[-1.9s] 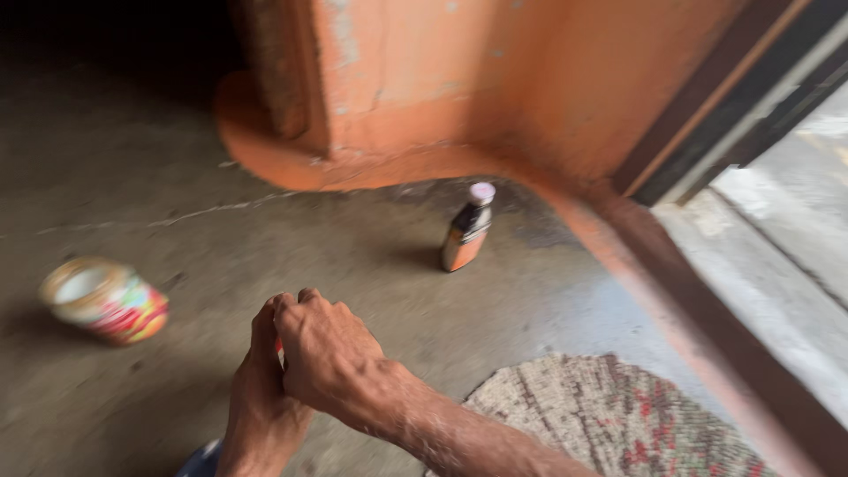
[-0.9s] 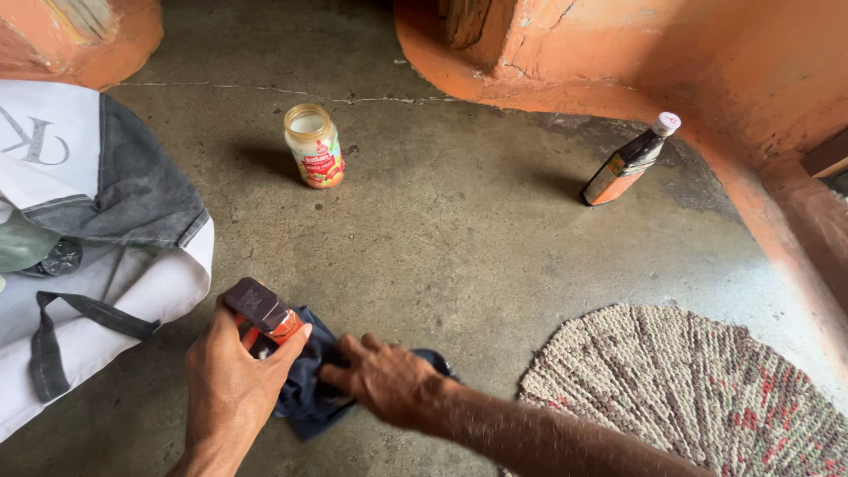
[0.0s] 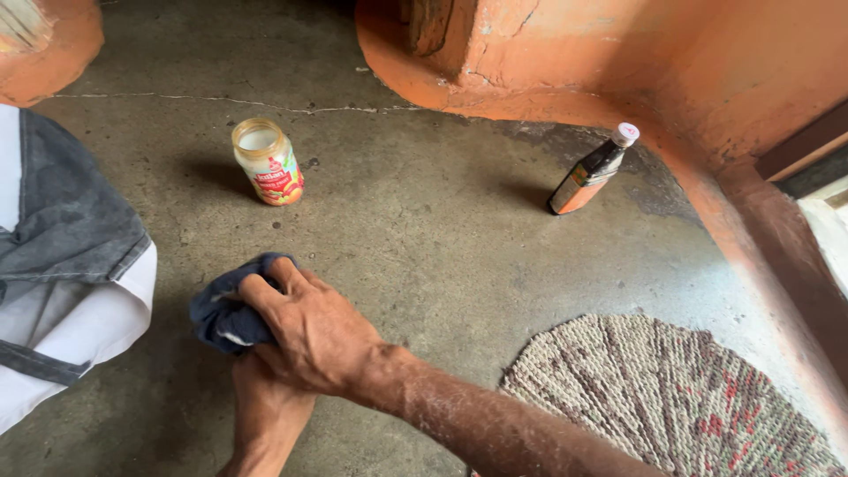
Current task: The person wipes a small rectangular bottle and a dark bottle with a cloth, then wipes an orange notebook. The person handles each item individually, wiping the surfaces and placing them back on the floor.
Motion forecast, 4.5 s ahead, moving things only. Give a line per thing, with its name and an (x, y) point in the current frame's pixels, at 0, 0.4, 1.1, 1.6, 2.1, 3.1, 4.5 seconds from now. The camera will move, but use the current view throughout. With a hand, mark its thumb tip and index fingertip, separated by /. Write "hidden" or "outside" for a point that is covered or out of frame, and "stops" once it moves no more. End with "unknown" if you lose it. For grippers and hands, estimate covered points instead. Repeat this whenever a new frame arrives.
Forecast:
navy blue cloth with white marks: (238, 307) (274, 357) (335, 299) (248, 358) (264, 342) (411, 427) (411, 427)
left hand: (293, 342)/(298, 326) (325, 363)/(298, 339) (323, 355)/(295, 331) (267, 352)/(273, 334) (284, 357)/(287, 348) (328, 359)/(285, 321) (329, 360)/(283, 316)
right hand: (252, 342)/(243, 293) (227, 289)/(255, 268) (335, 291)/(352, 263) (236, 353)/(241, 310) (235, 290)/(258, 276) (331, 378)/(307, 300) (296, 366)/(259, 317)

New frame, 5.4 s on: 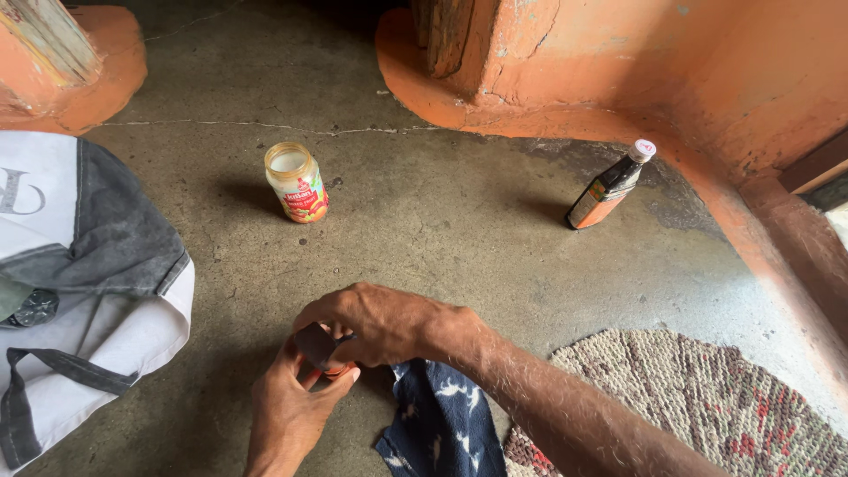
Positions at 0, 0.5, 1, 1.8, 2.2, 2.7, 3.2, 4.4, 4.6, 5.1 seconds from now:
navy blue cloth with white marks: (437, 421) (437, 421) (437, 421) (437, 421) (437, 421) (437, 421) (437, 421) (370, 391) (349, 339) (375, 387)
left hand: (357, 369)/(323, 325) (355, 367)/(322, 328) (358, 365)/(328, 328) (361, 364)/(327, 335) (362, 361)/(332, 332) (360, 357)/(324, 331) (356, 366)/(317, 324) (356, 365)/(335, 363) (341, 374)/(328, 375) (348, 366)/(325, 361)
right hand: (325, 365)/(295, 334) (320, 370)/(303, 344) (318, 376)/(296, 343) (307, 366)/(312, 328) (303, 353)/(326, 330) (298, 348)/(316, 337) (401, 373)/(380, 322) (360, 334)/(363, 317) (359, 313)/(355, 308) (361, 349)/(357, 325)

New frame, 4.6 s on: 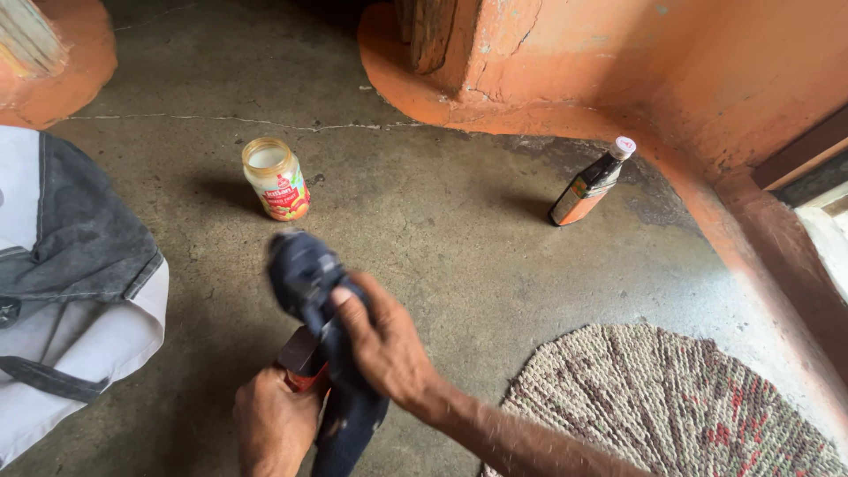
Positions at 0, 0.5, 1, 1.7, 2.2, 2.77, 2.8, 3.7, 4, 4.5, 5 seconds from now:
small rectangular orange bottle with dark cap: (303, 363) (307, 362) (297, 361) (318, 356) (313, 353) (300, 359) (300, 358) (302, 342) (307, 345) (307, 348) hidden
navy blue cloth with white marks: (331, 338) (357, 386) (350, 377) (343, 326) (343, 311) (329, 306) (326, 309) (331, 308) (357, 359) (358, 363) (288, 298)
left hand: (324, 374)/(312, 375) (332, 366)/(309, 361) (327, 369)/(297, 345) (348, 366)/(310, 339) (332, 364)/(314, 346) (323, 370)/(308, 360) (323, 370)/(308, 360) (338, 352)/(297, 324) (342, 351)/(294, 320) (336, 367)/(303, 332) (249, 335)/(279, 316)
right hand: (342, 312)/(338, 307) (345, 347)/(340, 324) (342, 352)/(329, 313) (359, 340)/(348, 302) (363, 326)/(349, 291) (355, 331)/(343, 295) (355, 336)/(342, 297) (354, 343)/(338, 307) (358, 349)/(338, 319) (360, 362)/(342, 326) (296, 348)/(292, 297)

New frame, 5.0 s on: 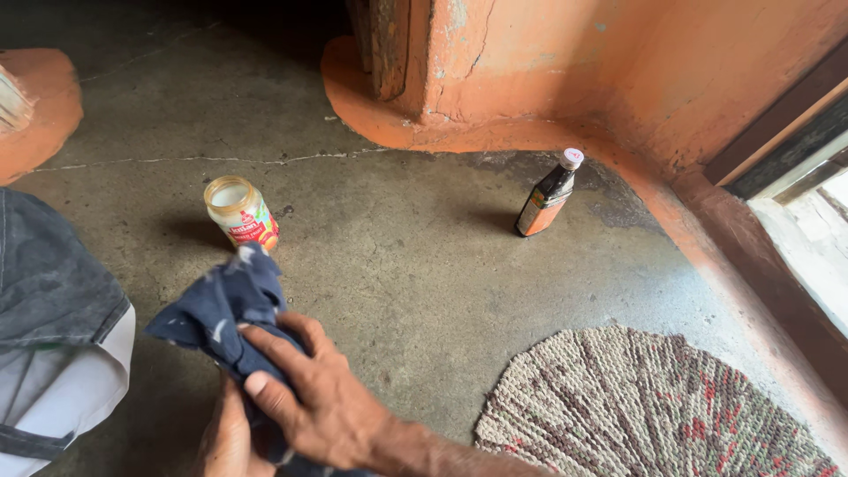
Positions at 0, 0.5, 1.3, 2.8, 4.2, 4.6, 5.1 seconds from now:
small rectangular orange bottle with dark cap: hidden hidden hidden hidden (214, 338) (175, 327) (151, 322)
navy blue cloth with white marks: (238, 331) (250, 333) (235, 319) (221, 323) (296, 381) (272, 391) (257, 392)
left hand: (219, 367)/(252, 345) (218, 344)/(255, 328) (217, 337)/(259, 324) (214, 327)/(256, 316) (259, 325)/(211, 311) (223, 313)/(168, 294) (146, 294)/(139, 291)
right hand: (256, 378)/(254, 327) (271, 372)/(281, 316) (253, 352)/(262, 300) (256, 369)/(260, 311) (289, 336)/(305, 347) (285, 358)/(327, 386) (277, 383)/(282, 391)

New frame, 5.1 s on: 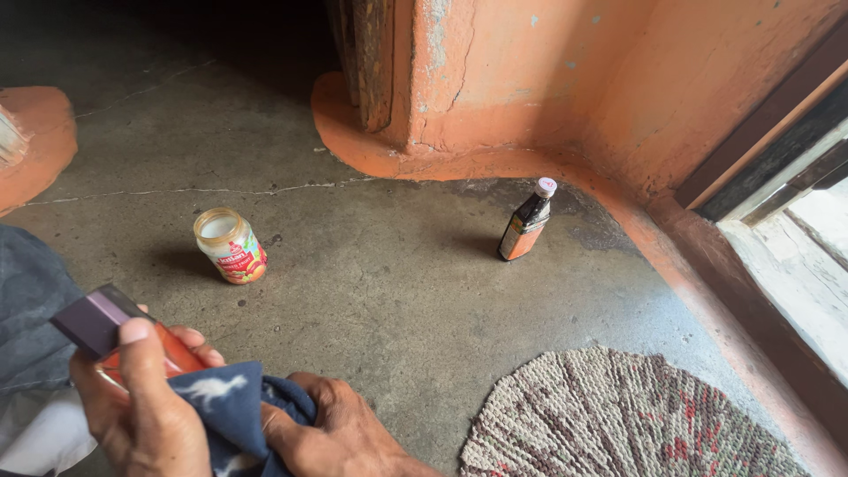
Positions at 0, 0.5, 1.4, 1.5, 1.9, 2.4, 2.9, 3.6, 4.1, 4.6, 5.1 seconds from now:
small rectangular orange bottle with dark cap: (139, 351) (167, 351) (211, 352) (206, 351) (188, 305) (177, 334) (165, 364) (209, 374) (241, 367) (262, 369) (264, 377)
navy blue cloth with white marks: (241, 417) (215, 331) (275, 388) (274, 381) (236, 341) (188, 367) (229, 330) (279, 405) (297, 387) (323, 332) (224, 362)
left hand: (135, 324)/(128, 321) (194, 330)/(221, 318) (171, 320)/(217, 323) (167, 327)/(214, 327) (220, 324)/(258, 316) (245, 344)/(257, 331) (228, 355)/(201, 334) (259, 361)/(203, 346) (277, 353)/(251, 338) (289, 362)/(265, 342) (284, 388)/(272, 373)
right hand: (260, 408)/(266, 416) (219, 373)/(238, 312) (278, 384)/(297, 344) (269, 390)/(292, 333) (240, 347)/(276, 305) (198, 417)/(234, 367) (249, 358)/(269, 329) (285, 404)/(320, 362) (302, 349)/(316, 342) (341, 349)/(334, 309) (228, 384)/(226, 344)

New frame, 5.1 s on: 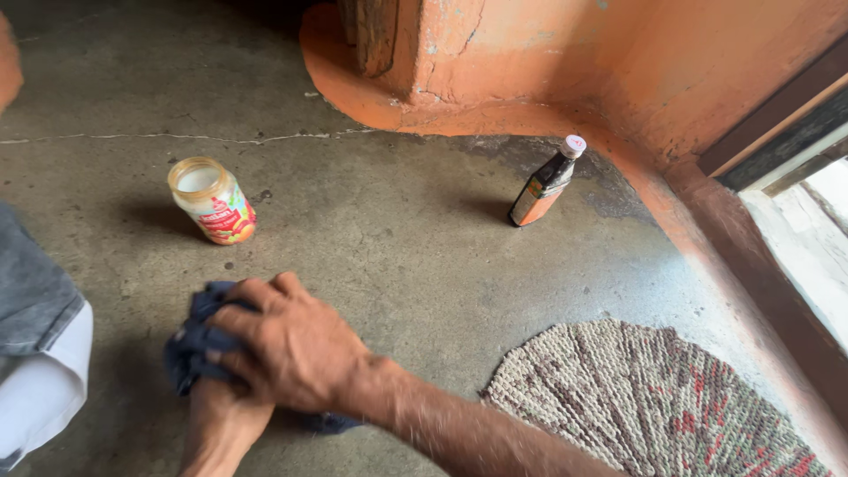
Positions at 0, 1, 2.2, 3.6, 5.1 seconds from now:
small rectangular orange bottle with dark cap: (255, 354) (258, 368) (251, 372) (277, 243) (254, 202)
navy blue cloth with white marks: (209, 342) (331, 406) (305, 357) (335, 326) (335, 326)
left hand: (278, 364)/(264, 348) (277, 386)/(256, 351) (291, 384)/(258, 360) (296, 259)/(261, 236) (272, 239)/(264, 234)
right hand: (215, 370)/(211, 322) (320, 368)/(298, 325) (319, 372)/(296, 325) (307, 267)/(301, 231) (284, 240)/(306, 198)

